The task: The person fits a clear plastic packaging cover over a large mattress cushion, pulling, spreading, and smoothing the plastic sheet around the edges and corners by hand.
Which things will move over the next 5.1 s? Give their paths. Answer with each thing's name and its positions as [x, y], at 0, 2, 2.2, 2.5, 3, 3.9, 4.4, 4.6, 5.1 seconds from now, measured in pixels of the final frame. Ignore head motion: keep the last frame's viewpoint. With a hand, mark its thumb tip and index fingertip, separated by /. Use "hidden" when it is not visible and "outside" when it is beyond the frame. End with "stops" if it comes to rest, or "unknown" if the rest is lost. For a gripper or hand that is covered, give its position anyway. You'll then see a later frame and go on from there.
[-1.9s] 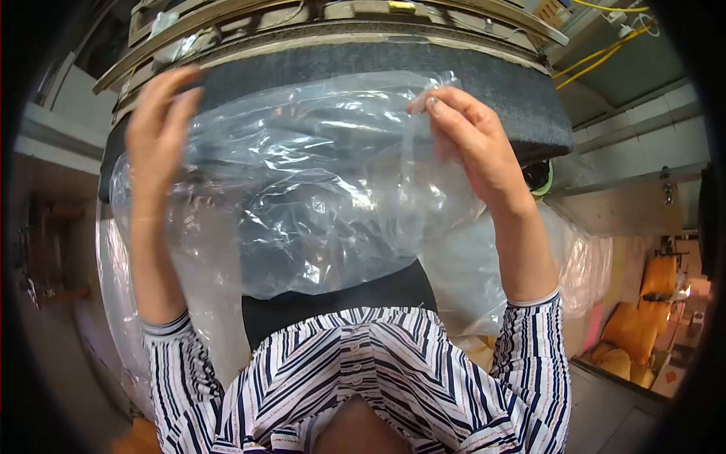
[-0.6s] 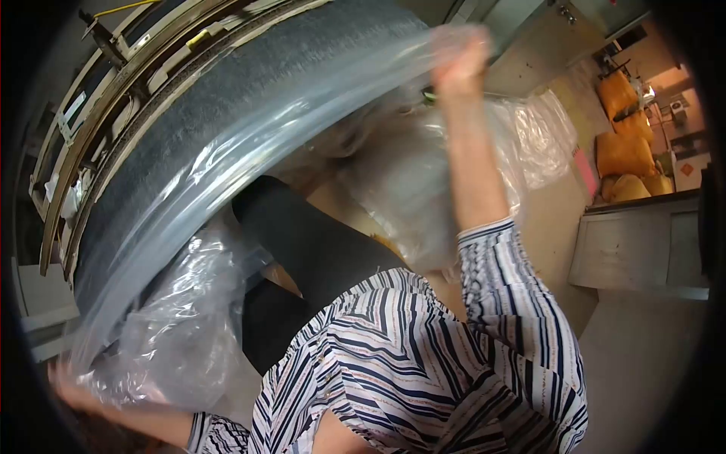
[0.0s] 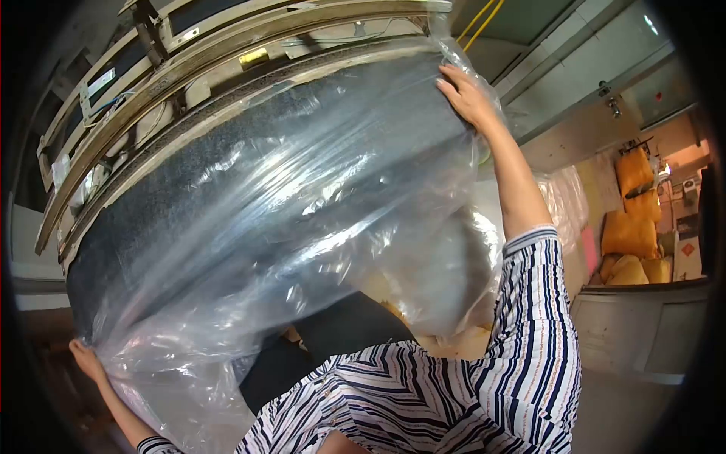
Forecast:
large clear plastic cover: [289, 221] hidden [187, 342] [196, 297] [222, 272] [266, 270] [273, 257] [266, 262] [267, 274]

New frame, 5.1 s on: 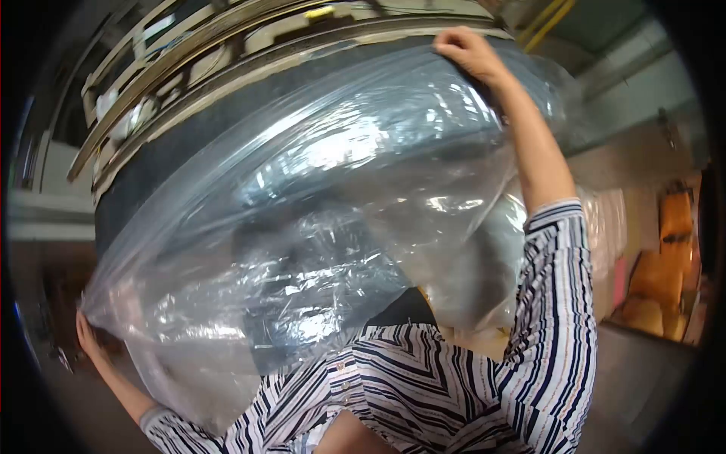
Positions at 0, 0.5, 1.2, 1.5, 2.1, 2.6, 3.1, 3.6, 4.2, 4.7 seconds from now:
large clear plastic cover: [306, 216] [241, 210] [244, 204] [242, 209] [320, 197] [359, 195] [333, 209] [297, 222] [272, 212] [264, 173]
left hand: [80, 316]/[80, 309] [83, 217]/[86, 215] [84, 196]/[87, 200] [80, 221]/[84, 217] [68, 247]/[64, 248] [247, 171]/[240, 166] [190, 184]/[191, 193] [142, 284]/[141, 288] [113, 272]/[113, 262] [112, 158]/[113, 156]
right hand: [441, 49]/[439, 39] [500, 20]/[501, 19] [506, 18]/[520, 19] [514, 12]/[510, 14] [502, 93]/[508, 75] [496, 89]/[518, 73] [476, 86]/[477, 57] [434, 72]/[433, 54] [422, 0]/[420, 0] [419, 15]/[426, 17]

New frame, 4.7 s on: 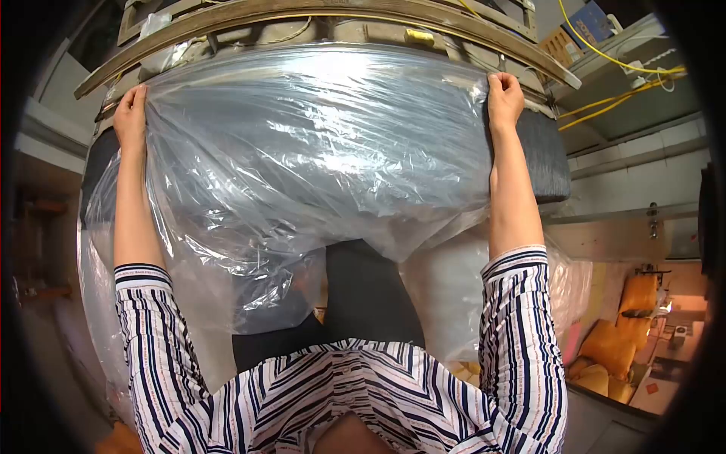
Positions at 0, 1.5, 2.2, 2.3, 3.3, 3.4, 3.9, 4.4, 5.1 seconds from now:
large clear plastic cover: [312, 165] [314, 223] [179, 316] [176, 342] [194, 350] [194, 354] hidden hidden hidden
left hand: [142, 86]/[142, 84] [239, 233]/[212, 217] [117, 417]/[119, 412] [137, 452]/[139, 450] [254, 336]/[248, 336] [259, 354]/[254, 354] [243, 390]/[243, 392] [134, 316]/[136, 322] [254, 244]/[244, 242]
right hand: [493, 74]/[496, 77] [535, 121]/[528, 119] [527, 114]/[523, 111] [527, 114]/[524, 111] [502, 133]/[507, 124] [500, 134]/[505, 123] [546, 202]/[547, 198] [529, 239]/[527, 238] [499, 297]/[497, 293]

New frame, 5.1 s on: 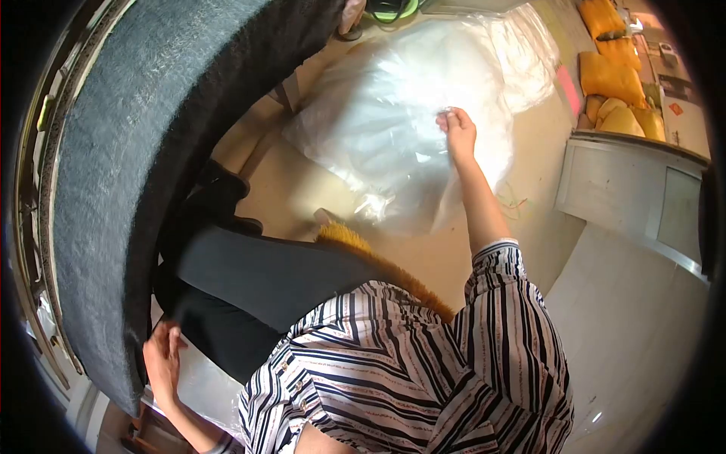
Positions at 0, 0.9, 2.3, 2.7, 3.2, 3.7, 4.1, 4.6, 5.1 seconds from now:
clear plastic sheet: [408, 125] [385, 157] [166, 242] [171, 234] [157, 267] [167, 245] [170, 228] [169, 211] [160, 268]
clear plastic sheet: hidden hidden [209, 415] [209, 415] [209, 415] [209, 420] [218, 415] [212, 420] [220, 428]
left hand: [176, 329]/[176, 330] [287, 220]/[279, 206] [104, 334]/[101, 349] [93, 334]/[87, 343] [92, 349]/[88, 356] [168, 386]/[175, 393] [196, 402]/[198, 402] [172, 392]/[178, 396] [203, 430]/[201, 427]
right hand: [447, 114]/[441, 111] [555, 119]/[567, 107] unknown

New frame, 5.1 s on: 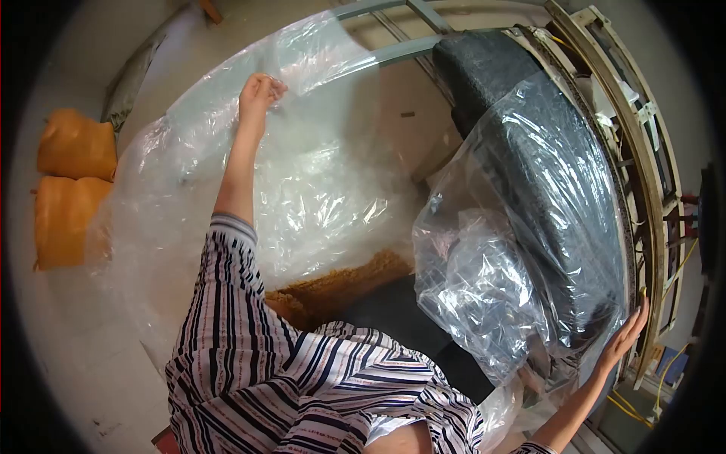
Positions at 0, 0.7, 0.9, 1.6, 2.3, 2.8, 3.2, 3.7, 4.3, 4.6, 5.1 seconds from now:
clear plastic sheet: [516, 244] [596, 280] [596, 280] [596, 280] [527, 306] [514, 304] [508, 305] [508, 303] [510, 304] [515, 343] [508, 346]
clear plastic sheet: [250, 102] [451, 286] [487, 286] [574, 387] [597, 326] [581, 309] [579, 303] [580, 303] [582, 305] [561, 337] [557, 354]
left hand: [268, 78]/[273, 78] outside [576, 337]/[613, 323] [613, 336]/[614, 330] [591, 131]/[592, 107] [585, 156]/[578, 124] [572, 132]/[551, 115] [569, 116]/[557, 115] [543, 75]/[536, 70] [508, 40]/[504, 27] [504, 40]/[494, 29]
right hand: [637, 313]/[647, 297] [604, 414]/[619, 390] outside [591, 374]/[612, 359] [596, 390]/[590, 397] [590, 393]/[583, 407] [590, 394]/[583, 406] [589, 394]/[583, 404] [592, 393]/[588, 400] [557, 427]/[553, 431] [581, 415]/[578, 413]

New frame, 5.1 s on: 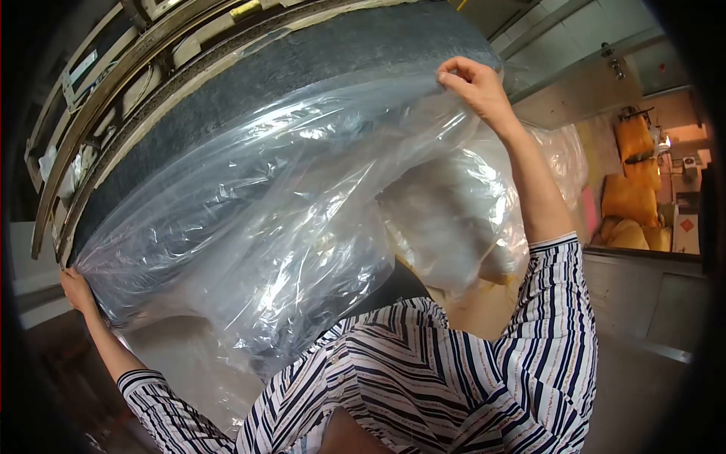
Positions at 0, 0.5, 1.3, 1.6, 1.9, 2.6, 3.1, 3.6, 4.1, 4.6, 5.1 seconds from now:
clear plastic sheet: [301, 227] [298, 229] [291, 240] [288, 243] [291, 252] [254, 238] [258, 227] [252, 227] [278, 237] [273, 278] [275, 289]
clear plastic sheet: [289, 176] [286, 176] [268, 187] [263, 190] [259, 200] [228, 182] [230, 175] [226, 176] [246, 184] [251, 228] [262, 256]
left hand: [69, 266]/[68, 271] [72, 278]/[70, 281] [62, 289]/[62, 291] [54, 318]/[54, 318] [71, 342]/[70, 339] [59, 271]/[60, 270] [54, 259]/[55, 260] [50, 275]/[56, 274] [55, 312]/[54, 309] [295, 85]/[282, 65] unknown
right hand: [442, 75]/[441, 77] [437, 63]/[439, 69] [431, 92]/[432, 91] [427, 82]/[430, 79] [421, 83]/[422, 76] outside outside outside [422, 48]/[431, 52] [423, 101]/[434, 102] [411, 161]/[425, 148]

